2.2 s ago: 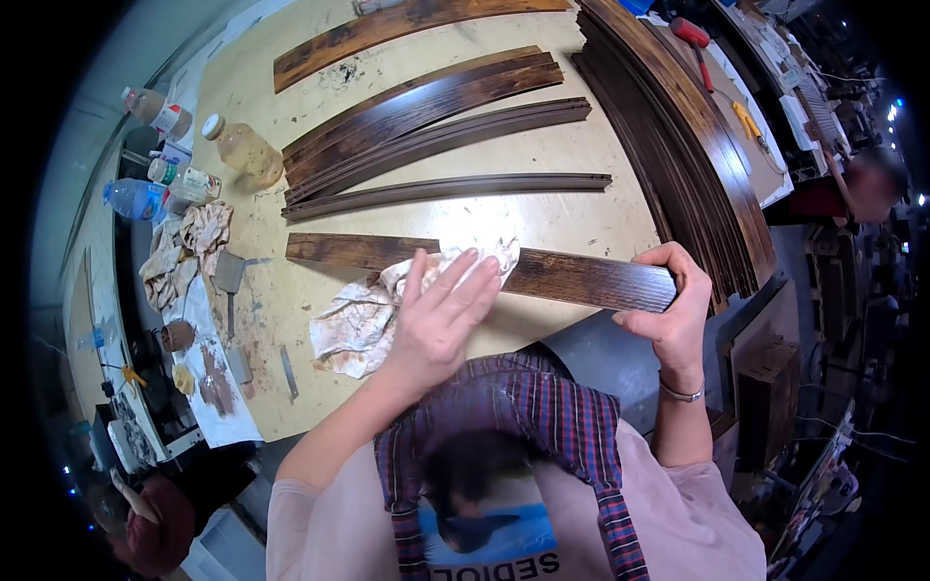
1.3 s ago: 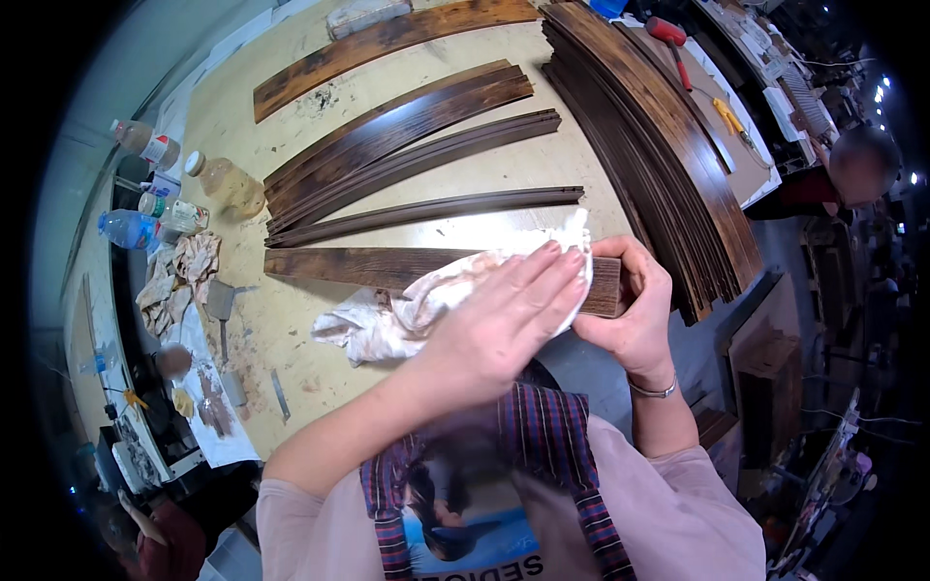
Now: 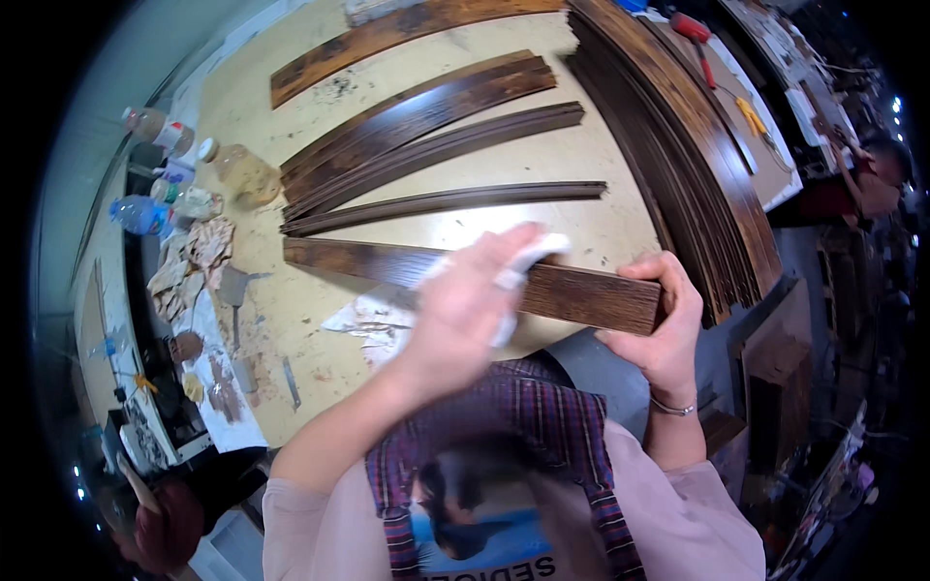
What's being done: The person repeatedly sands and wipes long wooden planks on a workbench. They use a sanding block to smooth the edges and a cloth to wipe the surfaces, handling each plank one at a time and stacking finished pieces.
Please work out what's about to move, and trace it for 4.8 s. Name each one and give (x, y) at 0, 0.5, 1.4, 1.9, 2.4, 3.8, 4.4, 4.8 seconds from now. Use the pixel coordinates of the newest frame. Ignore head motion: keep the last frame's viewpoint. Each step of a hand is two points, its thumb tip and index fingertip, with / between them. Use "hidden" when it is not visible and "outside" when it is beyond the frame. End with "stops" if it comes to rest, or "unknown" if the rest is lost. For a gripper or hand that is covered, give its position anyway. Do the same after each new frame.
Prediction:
dark stained wooden plank: (472, 277) (435, 295) (445, 305) (518, 84) (584, 105) (675, 109) stops
dark stained wooden plank: (440, 199) (440, 199) (440, 199) (440, 199) (440, 199) (437, 205) (464, 266) (484, 297)
stained white cloth: (407, 308) (362, 308) (342, 280) (411, 213) (437, 272) (440, 257) (455, 286) (329, 254)
left hand: (527, 306)/(548, 241) (427, 286)/(434, 270) (306, 249)/(308, 232) (397, 177)/(408, 136) (389, 306)/(382, 267) (415, 314)/(415, 287) (530, 323)/(560, 283) (344, 251)/(341, 218)
right hand: (604, 328)/(625, 278) (594, 361)/(598, 313) (560, 368)/(569, 351) (490, 157)/(466, 119) (573, 112)/(550, 74) (577, 184)/(579, 171) (618, 307)/(616, 307) (618, 377)/(620, 375)

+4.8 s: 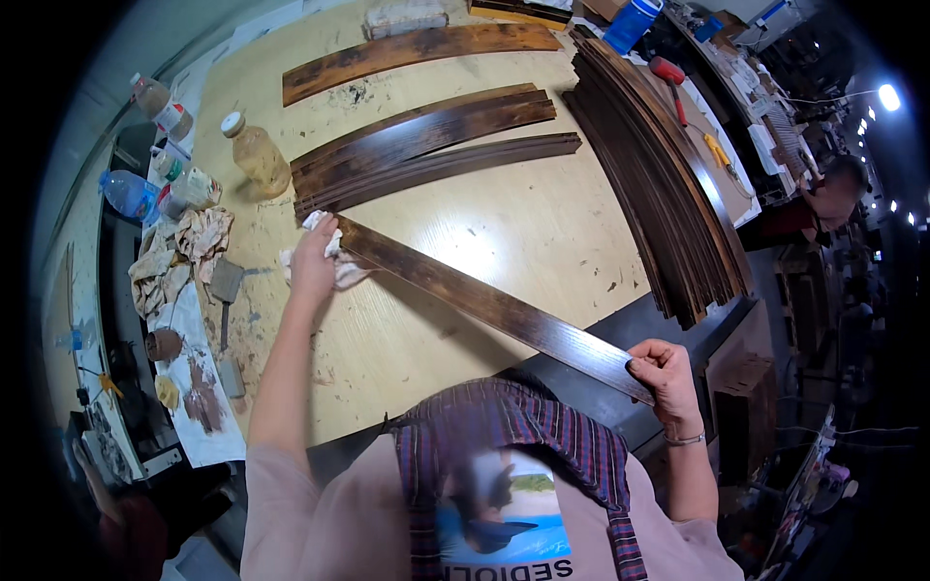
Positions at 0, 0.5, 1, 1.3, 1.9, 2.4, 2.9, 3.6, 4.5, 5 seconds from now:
dark stained wooden plank: (487, 305) (488, 332) (471, 305) (691, 185) (687, 240) (618, 200) (537, 169) (489, 342) (526, 347) (540, 313)
stained white cloth: (331, 259) (335, 251) (376, 253) (473, 199) (408, 305) (382, 224) stops
gray sanding block: (231, 376) (231, 376) (231, 376) (231, 376) (231, 376) (231, 376) (231, 376) (300, 313) (379, 274) (322, 304)
left hand: (355, 253)/(354, 220) (394, 269)/(409, 246) (351, 230)/(351, 213) (544, 231)/(542, 148) (366, 284)/(365, 248) (486, 319)/(479, 315) (401, 319)/(405, 311) (308, 338)/(293, 290) (361, 284)/(392, 255) (312, 310)/(314, 292)
right hand: (627, 360)/(626, 361) (592, 408)/(596, 402) (576, 379)/(581, 347) (686, 200)/(629, 194) (788, 213)/(749, 190) (641, 176)/(615, 172) (537, 276)/(545, 277) (529, 393)/(544, 369) (536, 401)/(542, 375) (540, 383)/(547, 366)

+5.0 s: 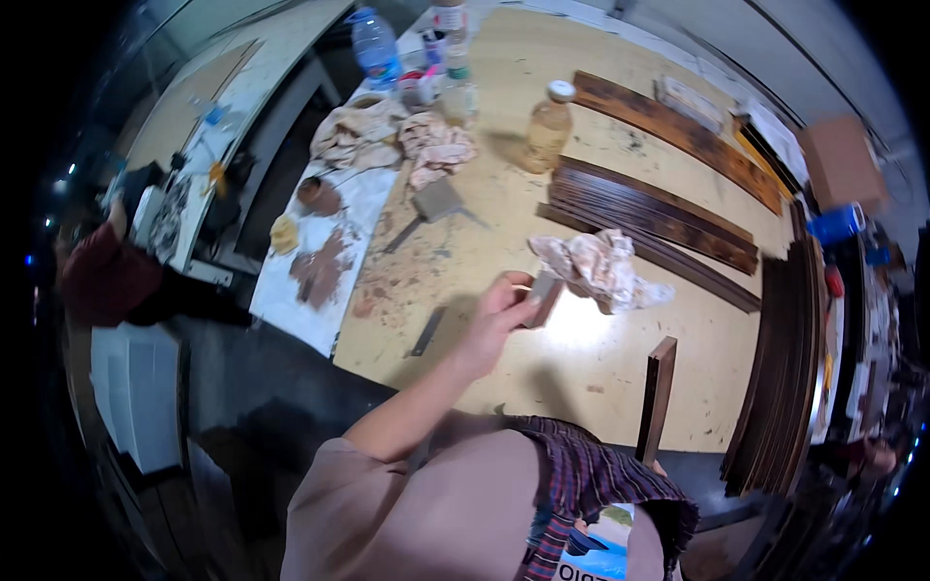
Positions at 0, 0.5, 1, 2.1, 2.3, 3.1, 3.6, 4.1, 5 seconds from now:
dark stained wooden plank: (655, 414) (628, 408) (649, 403) (638, 382) (650, 384) (751, 420) (741, 424) (741, 422) (745, 417)
gray sanding block: (543, 299) (304, 273) (302, 273) (638, 275) (637, 280) (677, 390) (685, 362) (686, 383) (653, 354)
left hand: (530, 297)/(535, 282) (305, 274)/(297, 262) (304, 272)/(297, 266) (617, 294)/(614, 253) (613, 296)/(612, 260) (616, 386)/(649, 364) (617, 363)/(647, 338) (617, 379)/(646, 356) (592, 356)/(603, 319)
right hand: (618, 465)/(628, 455) (633, 454)/(641, 446) (629, 454)/(639, 441) (621, 448)/(618, 444) (637, 446)/(631, 441) (833, 443)/(824, 424) (820, 441)/(811, 423) (816, 441)/(806, 423) (822, 429)/(807, 421)

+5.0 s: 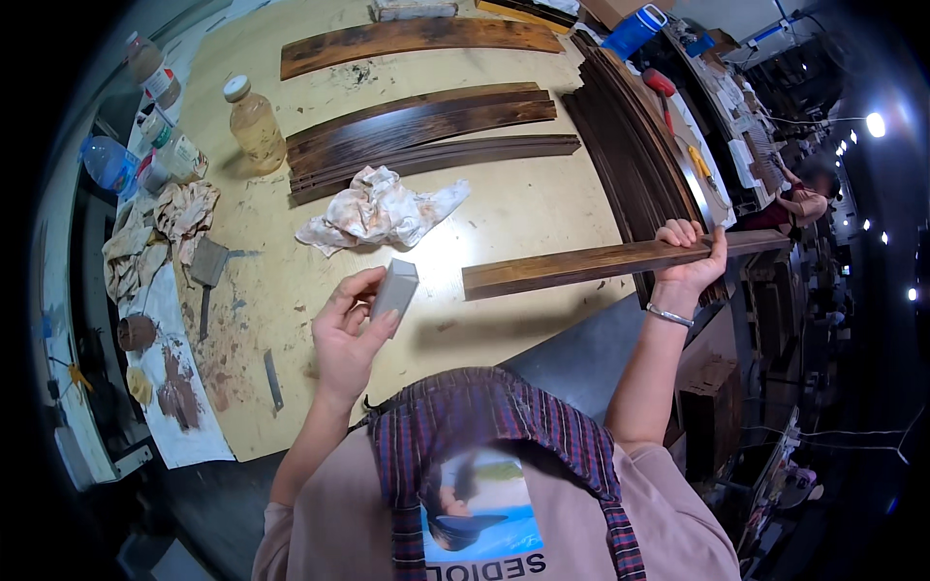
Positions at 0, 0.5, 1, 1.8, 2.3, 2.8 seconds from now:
dark stained wooden plank: (625, 259) (629, 270) (635, 267) (646, 278) (638, 230) (653, 217)
stained white cloth: (381, 211) (381, 211) (381, 211) (400, 214) (506, 287) (418, 290)
gray sanding block: (394, 295) (417, 279) (184, 381) (196, 405) stops
left hand: (393, 314)/(380, 271) (418, 310)/(421, 268) (212, 378)/(197, 374) (399, 238)/(389, 216) (480, 291)/(470, 265) (410, 315)/(424, 295)
right hand: (725, 226)/(700, 227) (734, 233)/(710, 227) (715, 229)/(697, 227) (749, 244)/(721, 257) (665, 210)/(645, 195) (678, 191)/(657, 186)

